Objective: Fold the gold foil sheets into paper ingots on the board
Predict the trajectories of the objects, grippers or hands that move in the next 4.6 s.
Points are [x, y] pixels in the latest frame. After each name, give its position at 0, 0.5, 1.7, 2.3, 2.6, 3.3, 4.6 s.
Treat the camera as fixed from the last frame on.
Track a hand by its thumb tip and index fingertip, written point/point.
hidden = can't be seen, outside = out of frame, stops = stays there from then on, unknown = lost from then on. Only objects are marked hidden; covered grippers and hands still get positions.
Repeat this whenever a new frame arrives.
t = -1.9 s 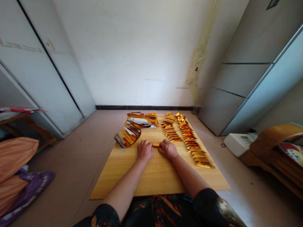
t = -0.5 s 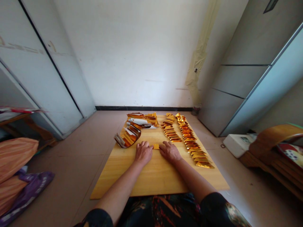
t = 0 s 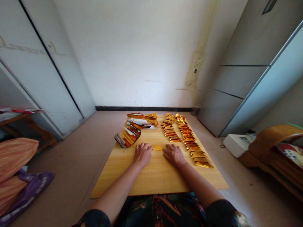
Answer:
left hand: [150, 151]/[154, 148] [148, 151]/[151, 145] [154, 152]/[160, 149] [154, 152]/[160, 148] [155, 151]/[159, 149] [154, 148]/[154, 149] [153, 148]/[152, 150]
right hand: [164, 153]/[163, 151] [155, 149]/[154, 150] [166, 151]/[162, 147] [163, 148]/[161, 149] [160, 149]/[160, 151] [161, 147]/[161, 149] [158, 148]/[159, 148]

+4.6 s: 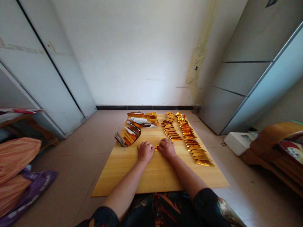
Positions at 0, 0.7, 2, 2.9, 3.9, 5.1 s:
folded gold foil ingot: [156, 148] [156, 147] [158, 148] [158, 147] [165, 148] [178, 140]
left hand: [153, 147]/[153, 149] [153, 147]/[152, 147] [153, 147]/[153, 147] [154, 147]/[153, 147] [162, 150]/[162, 149] [161, 151]/[161, 150]
right hand: [158, 147]/[159, 147] [156, 147]/[159, 147] [162, 146]/[161, 146] [162, 147]/[161, 145] [169, 148]/[169, 150] [180, 140]/[180, 142]

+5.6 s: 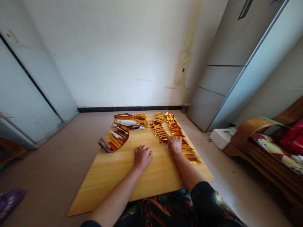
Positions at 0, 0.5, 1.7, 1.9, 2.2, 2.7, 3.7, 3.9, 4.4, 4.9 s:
gold foil sheet with white back: hidden hidden hidden hidden hidden hidden [103, 144] [103, 142] [105, 137] [111, 133]
left hand: [151, 153]/[151, 152] [151, 153]/[152, 153] [151, 153]/[152, 152] [137, 145]/[138, 146] [122, 147]/[119, 147] unknown
right hand: [169, 140]/[168, 141] [169, 141]/[168, 142] [159, 150]/[160, 153] [157, 153]/[158, 156] [157, 153]/[158, 156] [149, 156]/[151, 158] stops

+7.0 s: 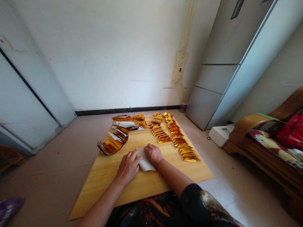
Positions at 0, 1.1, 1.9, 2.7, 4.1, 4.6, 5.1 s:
gold foil sheet with white back: [145, 160] [145, 155] stops
left hand: [136, 164]/[143, 158] [143, 165]/[146, 160] [140, 154]/[137, 142] [141, 156]/[141, 153] [142, 155]/[140, 151] stops
right hand: [146, 151]/[146, 152] [149, 173]/[146, 161] [149, 147]/[151, 148] [150, 148]/[150, 149] stops

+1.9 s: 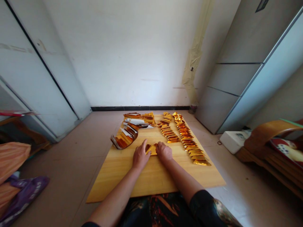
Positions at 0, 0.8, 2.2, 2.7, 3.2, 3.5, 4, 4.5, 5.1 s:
left hand: [149, 151]/[146, 139] [149, 153]/[149, 150] [150, 153]/[148, 148] stops
right hand: [157, 146]/[159, 147] [158, 147]/[158, 148] [158, 149]/[158, 149] [159, 149]/[158, 149] [159, 149]/[157, 148] [153, 152]/[150, 153] [156, 153]/[155, 153] [155, 156]/[155, 153] [163, 155]/[160, 153]

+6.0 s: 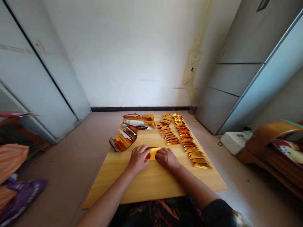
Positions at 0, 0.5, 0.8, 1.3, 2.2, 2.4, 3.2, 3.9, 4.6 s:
left hand: [148, 159]/[151, 152] [149, 154]/[151, 152] [150, 155]/[151, 151] [150, 156]/[151, 150] [151, 158]/[151, 151] [150, 159]/[152, 152] [151, 157]/[153, 151] [150, 152]/[151, 154] [145, 149]/[148, 147]
right hand: [156, 157]/[156, 158] [155, 153]/[155, 154] [155, 154]/[156, 155] [154, 155]/[156, 156] [154, 157]/[155, 156] [155, 155]/[155, 156] [154, 153]/[155, 155] [156, 152]/[156, 155] [156, 147]/[157, 146]

